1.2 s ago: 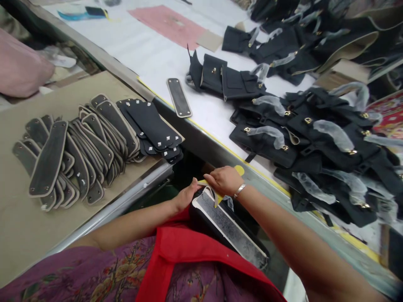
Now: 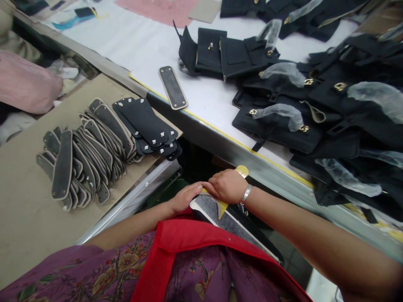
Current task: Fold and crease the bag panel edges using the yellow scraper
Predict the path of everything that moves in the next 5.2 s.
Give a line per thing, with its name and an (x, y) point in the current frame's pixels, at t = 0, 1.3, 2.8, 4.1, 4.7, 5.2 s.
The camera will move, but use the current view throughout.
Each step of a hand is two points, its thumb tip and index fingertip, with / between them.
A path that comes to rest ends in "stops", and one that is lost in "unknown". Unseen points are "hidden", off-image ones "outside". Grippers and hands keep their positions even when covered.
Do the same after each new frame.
yellow plastic scraper: (228, 189) (239, 213) outside (181, 218) (186, 219) (181, 218)
left hand: (202, 184)/(211, 188) (214, 194)/(218, 194) (191, 179)/(206, 182) (197, 176)/(210, 182) (210, 186)/(212, 181) (219, 204)/(221, 194)
right hand: (202, 184)/(213, 186) (214, 192)/(224, 202) (217, 248)/(215, 244) (189, 207)/(182, 208) (193, 208)/(185, 207) (190, 207)/(184, 204)

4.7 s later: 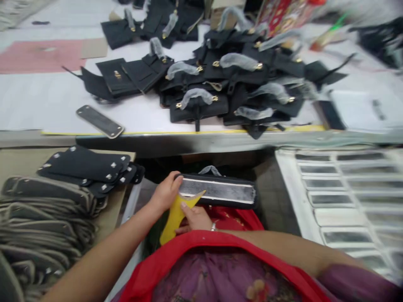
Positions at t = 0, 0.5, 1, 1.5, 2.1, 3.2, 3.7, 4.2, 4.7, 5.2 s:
yellow plastic scraper: (177, 215) (171, 217) (179, 217) (206, 220) (314, 181) (300, 167) (309, 133) (305, 128) stops
black handbag with grey white-edged base panel: (215, 190) (218, 192) (222, 194) (218, 195) (215, 195) (216, 196) (214, 194) (222, 198) (221, 199) (219, 196)
left hand: (182, 177)/(183, 173) (196, 184)/(195, 177) (202, 180)/(195, 179) (173, 180)/(181, 175) (181, 187)/(185, 177) (181, 184)/(184, 175) (182, 185)/(179, 175) (186, 209)/(184, 176) (185, 209)/(190, 170) (175, 187)/(180, 173)
right hand: (181, 204)/(175, 209) (178, 205)/(174, 208) (187, 203)/(183, 209) (209, 214)/(204, 220) (315, 179)/(306, 175) (294, 168)/(295, 163) (321, 125)/(312, 130) unknown

